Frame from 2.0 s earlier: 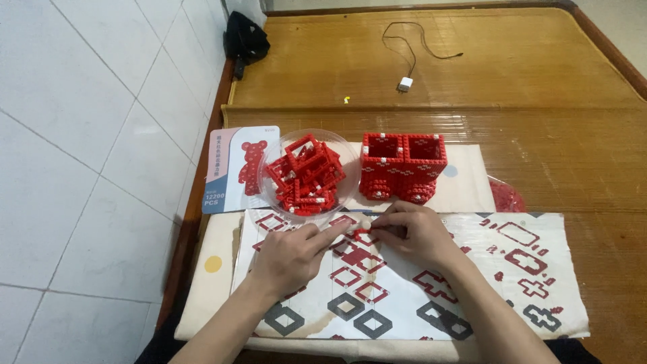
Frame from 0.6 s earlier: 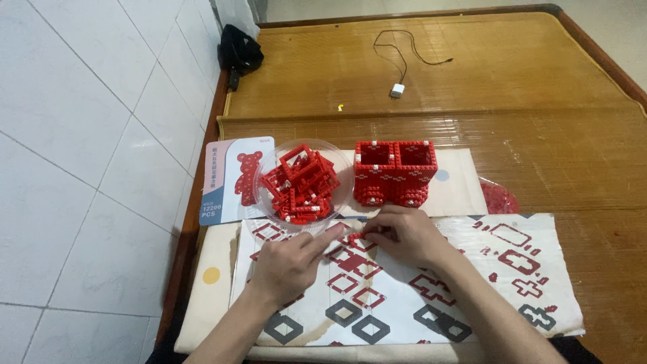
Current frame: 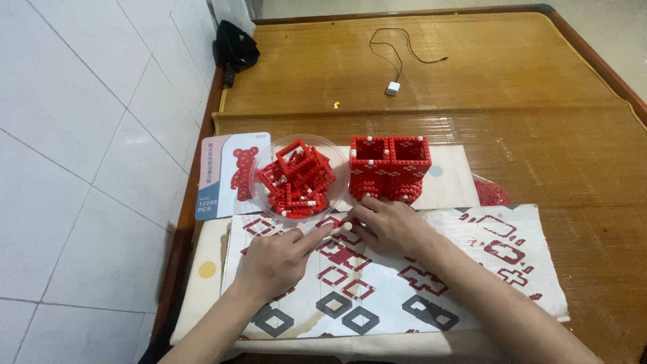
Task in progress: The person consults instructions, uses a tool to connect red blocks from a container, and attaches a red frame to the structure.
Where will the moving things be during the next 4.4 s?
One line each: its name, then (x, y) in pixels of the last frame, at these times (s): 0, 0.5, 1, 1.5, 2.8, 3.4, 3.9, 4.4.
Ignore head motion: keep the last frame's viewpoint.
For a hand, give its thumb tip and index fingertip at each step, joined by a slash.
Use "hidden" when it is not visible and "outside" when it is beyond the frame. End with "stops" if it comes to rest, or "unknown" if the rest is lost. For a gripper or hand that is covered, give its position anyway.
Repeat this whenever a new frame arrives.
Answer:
small cream mallet: (336, 231) (328, 223) (326, 237) (334, 241) (338, 295) stops
red L-shaped block strip: (350, 235) (340, 229) (348, 234) hidden (343, 228) (354, 226) (345, 248) (330, 270)
left hand: (302, 243)/(330, 223) (304, 242)/(322, 222) (306, 247)/(328, 232) (312, 257)/(334, 238) (323, 205)/(328, 207) (315, 201)/(316, 209) (309, 190)/(323, 192) (321, 196)/(325, 201)
right hand: (352, 228)/(351, 215) (352, 227)/(353, 219) (353, 230)/(353, 225) (354, 227)/(353, 221) (354, 229)/(343, 218) (362, 221)/(355, 215) (355, 280)/(335, 227) (340, 292)/(324, 237)

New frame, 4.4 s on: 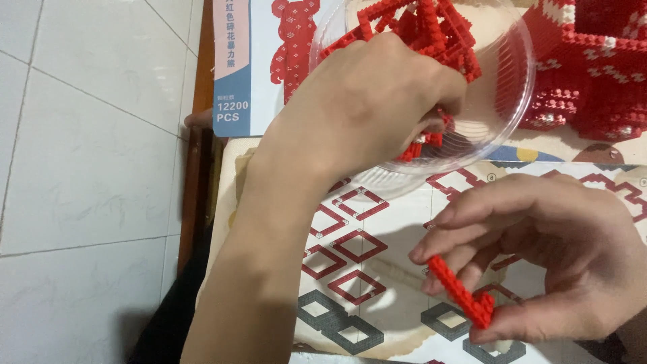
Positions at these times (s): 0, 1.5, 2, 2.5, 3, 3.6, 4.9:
red L-shaped block strip: (460, 291) (576, 353) (492, 339) (502, 335) (507, 327) (510, 315) (646, 154)
left hand: (424, 110)/(431, 122) (399, 85)/(435, 104) (454, 98)/(441, 72) (434, 98)/(412, 83) (344, 101)/(326, 98) (337, 101)/(320, 105) (531, 113)/(551, 72)
right hand: (482, 344)/(445, 216) outside/(563, 328) outside/(457, 314) (525, 355)/(449, 318) (533, 357)/(459, 312) (542, 341)/(460, 299) (645, 188)/(626, 112)

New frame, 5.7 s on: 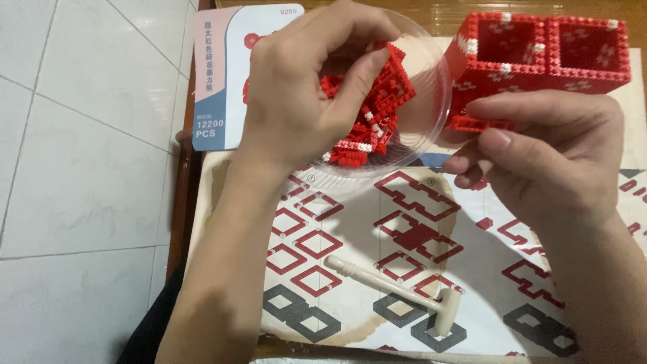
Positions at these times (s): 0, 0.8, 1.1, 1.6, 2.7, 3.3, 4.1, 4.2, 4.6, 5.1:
red L-shaped block strip: (482, 124) (477, 94) (497, 102) (498, 81) (512, 117) (508, 121) (499, 111) (497, 111) (496, 108) (489, 107)
tiny red and white block piece: (381, 47) (410, 75) (455, 113) (453, 103) (466, 113) (474, 111) (474, 94) stops
left hand: (376, 53)/(391, 45) (440, 94)/(428, 91) (462, 121)/(447, 98) (445, 98)/(446, 91) (464, 121)/(472, 86) (471, 119)/(478, 93) (470, 96)/(471, 85) (466, 97)/(468, 87) (471, 95)/(470, 91) (465, 96)/(466, 86)
right hand: (484, 141)/(474, 109) (496, 109)/(475, 100) (445, 123)/(460, 107) (451, 96)/(463, 89) (491, 126)/(510, 99) (495, 127)/(508, 106) (485, 112)/(493, 97) (481, 115)/(489, 98) (484, 113)/(488, 91) (490, 115)/(488, 91)

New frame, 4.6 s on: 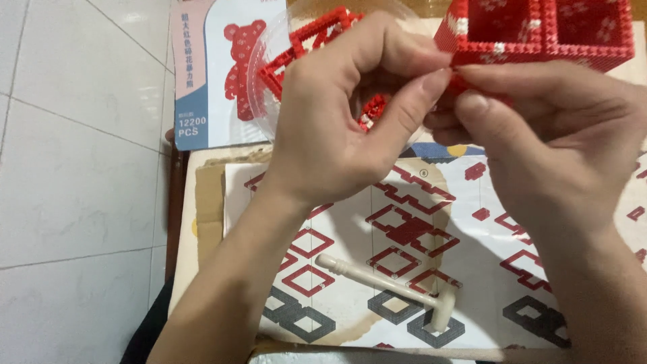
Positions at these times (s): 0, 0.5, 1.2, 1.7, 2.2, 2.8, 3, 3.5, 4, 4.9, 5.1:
red L-shaped block strip: (475, 91) (468, 91) (472, 96) (532, 45) (530, 50) (463, 123) (472, 129) (540, 89) (515, 117) (499, 108) (486, 103)
red corner block section with white band: hidden hidden hidden (329, 137) (360, 64) (430, 65) (433, 67) (456, 96) (436, 108) (437, 55) (430, 65)
left hand: (442, 78)/(442, 74) (436, 80)/(439, 68) (418, 79)/(433, 80) (324, 67)/(335, 74) (335, 86)/(334, 81) (396, 96)/(398, 81) (404, 89)/(402, 74) (433, 139)/(434, 106) (411, 81)/(431, 57) (387, 102)/(395, 76) (390, 98)/(396, 71)
right hand: (466, 97)/(470, 72) (472, 99)/(470, 73) (465, 114)/(485, 76) (510, 76)/(518, 55) (491, 76)/(536, 37) (435, 118)/(464, 122) (429, 121)/(482, 132) (489, 66)/(486, 61) (446, 103)/(463, 98) (507, 99)/(483, 90) (498, 82)/(466, 58)

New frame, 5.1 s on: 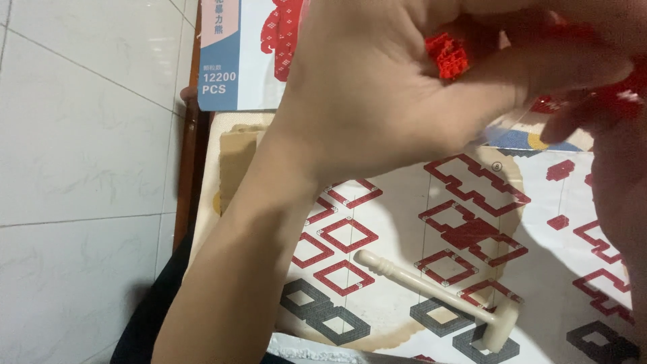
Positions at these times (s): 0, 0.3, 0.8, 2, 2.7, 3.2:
red L-shaped block strip: (622, 93) (629, 95) (602, 105) (567, 94) (610, 79) (590, 112)
red corner block section with white band: (561, 35) (592, 71) hidden hidden hidden hidden
left hand: (513, 74)/(538, 37) (547, 88)/(577, 47) (600, 115)/(619, 77) (549, 82)/(624, 55) (508, 103)/(573, 73) (513, 114)/(598, 78)
right hand: (628, 67)/(571, 35) (576, 117)/(582, 77) (541, 134)/(575, 96) (525, 101)/(539, 120) (577, 89)/(548, 106) (569, 119)/(543, 147)

